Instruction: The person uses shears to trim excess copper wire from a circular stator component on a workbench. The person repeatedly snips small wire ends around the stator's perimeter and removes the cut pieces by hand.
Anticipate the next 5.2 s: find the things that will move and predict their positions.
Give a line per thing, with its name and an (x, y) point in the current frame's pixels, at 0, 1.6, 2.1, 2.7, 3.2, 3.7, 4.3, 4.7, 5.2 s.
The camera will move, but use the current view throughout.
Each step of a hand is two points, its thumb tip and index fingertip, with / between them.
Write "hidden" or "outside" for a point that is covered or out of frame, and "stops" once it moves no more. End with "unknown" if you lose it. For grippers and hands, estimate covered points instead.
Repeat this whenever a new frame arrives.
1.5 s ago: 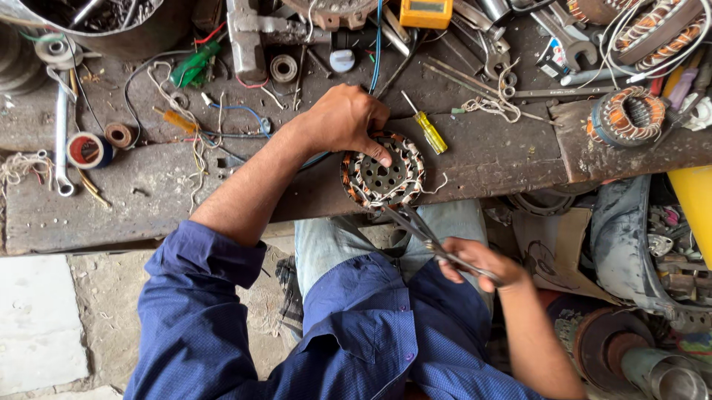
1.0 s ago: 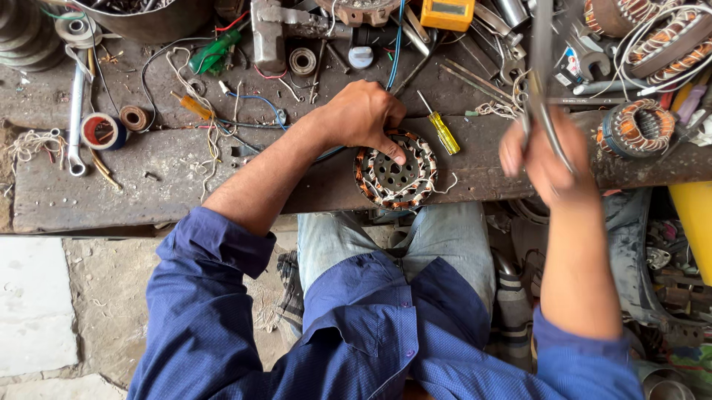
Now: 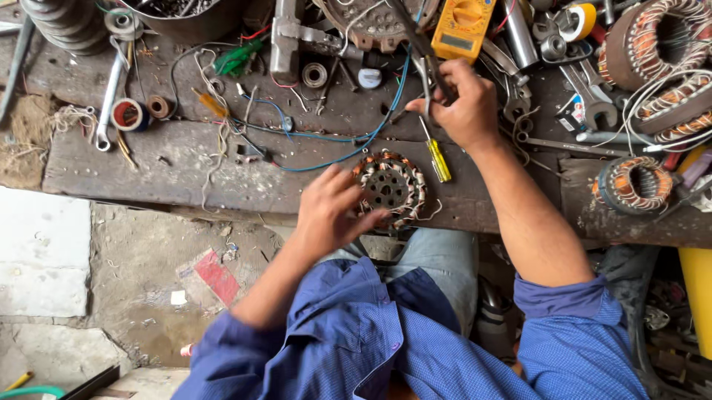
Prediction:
large metal shears: (423, 53) hidden hidden (464, 199) (441, 241) (445, 232) (446, 222) (434, 219) (455, 230)
round flat copper-wound stator: (388, 189) (388, 189) (388, 189) (394, 180) (388, 172) (383, 168) (388, 165) (392, 163) (387, 166)
piece of white binding string: hidden (351, 207) (354, 201) (357, 195) (345, 181) (347, 178) (349, 176) (351, 174) (309, 154)
left hand: (384, 215)/(369, 196) (343, 201)/(345, 205) unknown

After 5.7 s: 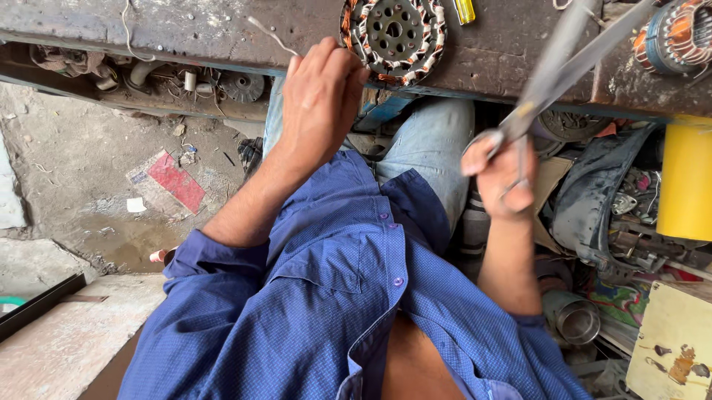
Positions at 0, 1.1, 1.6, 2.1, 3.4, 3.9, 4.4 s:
large metal shears: (525, 111) (560, 52) outside outside (607, 39) (586, 22) (546, 29)
piece of white binding string: (274, 37) (289, 53) (327, 86) hidden (394, 79) stops
left hand: (366, 72)/(353, 68) (382, 75)/(385, 49) (378, 125)/(392, 119) (368, 90)/(379, 73) unknown
right hand: (532, 205)/(493, 137) (588, 81)/(534, 56) (593, 86)/(543, 57) (596, 85)/(535, 72) (624, 93)/(576, 71) (622, 67)/(559, 47) (572, 92)/(524, 69)

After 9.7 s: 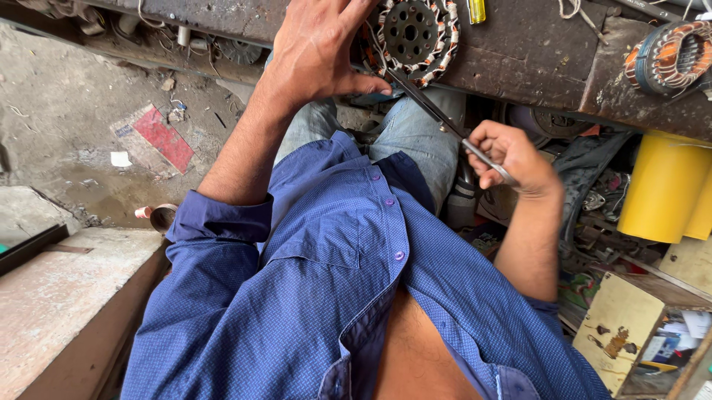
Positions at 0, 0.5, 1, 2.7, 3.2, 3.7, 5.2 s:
large metal shears: (448, 124) (429, 122) (422, 130) (471, 132) (471, 116) (462, 127) (475, 122)
round flat copper-wound stator: hidden (420, 22) (415, 22) hidden hidden hidden (406, 28)
piece of white binding string: (376, 44) (373, 13) outside hidden hidden (352, 45) hidden
right hand: (478, 188)/(470, 150) (472, 175)/(442, 154) (451, 189)/(437, 162) (488, 199)/(471, 161) (471, 185)/(473, 146) (445, 194)/(487, 157) (481, 200)/(523, 147)

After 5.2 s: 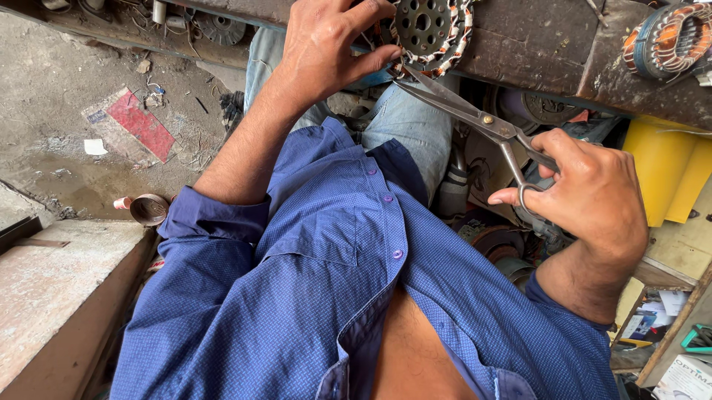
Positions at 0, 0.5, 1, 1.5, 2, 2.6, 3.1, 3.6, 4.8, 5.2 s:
large metal shears: (489, 122) (488, 124) (489, 121) (489, 114) (460, 116) (424, 125) (413, 126) (539, 95) outside outside
piece of white binding string: hidden hidden hidden hidden hidden (378, 39) (387, 44) (337, 8) (337, 8) (317, 59)
left hand: (390, 53)/(385, 18) (390, 55)/(383, 15) (391, 52)/(387, 12) (389, 42)/(384, 9) (375, 27)/(375, 5) (381, 57)/(380, 23) (378, 65)/(377, 33) (392, 59)/(378, 36) (376, 140)/(378, 113) outside
right hand: (495, 202)/(538, 148) (496, 205)/(538, 150) (499, 201)/(543, 148) (506, 191)/(535, 135) (485, 169)/(481, 141) (480, 171)/(426, 151) (468, 166)/(409, 159) (543, 177)/(525, 111) (552, 68)/(533, 36) (560, 75)/(548, 45)

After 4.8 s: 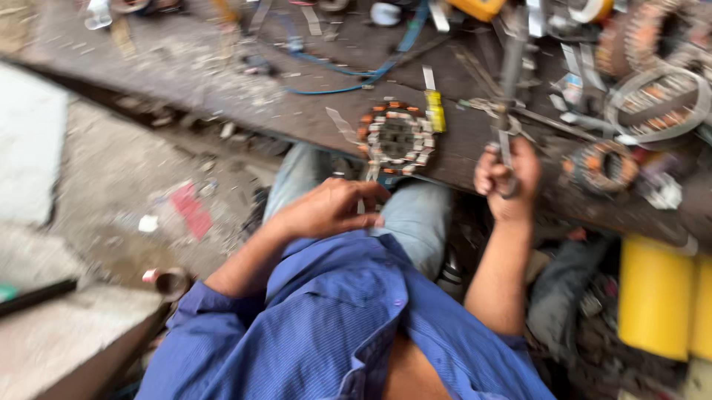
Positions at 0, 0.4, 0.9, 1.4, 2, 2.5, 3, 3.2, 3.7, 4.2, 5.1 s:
large metal shears: (504, 117) (519, 118) (520, 117) (517, 118) (446, 210) (456, 203) (467, 197) (463, 195) (440, 202) (435, 208) (549, 132)
round flat copper-wound stator: (396, 137) (396, 137) (396, 137) (396, 137) (414, 119) (417, 121) (425, 124) (426, 126) (423, 126) stops
piece of white binding string: (343, 126) (334, 149) hidden hidden hidden hidden hidden hidden hidden hidden hidden
left hand: (374, 210)/(378, 192) (91, 100)/(103, 79) (378, 165)/(383, 150) (385, 158)/(386, 139) (385, 151)/(380, 139) (397, 141)/(386, 134) (397, 130)/(392, 128) (395, 129)/(393, 128) (398, 145)/(395, 133) (380, 154)/(376, 135) (391, 171)/(381, 158)
right hand: (504, 170)/(496, 150) (512, 175)/(510, 157) (512, 167)/(509, 153) (509, 165)/(509, 151) (441, 262)/(463, 231) (455, 261)/(486, 225) (483, 258)/(500, 222) (484, 250)/(485, 217) (490, 240)/(454, 228) (475, 251)/(445, 233) (542, 169)/(542, 153)

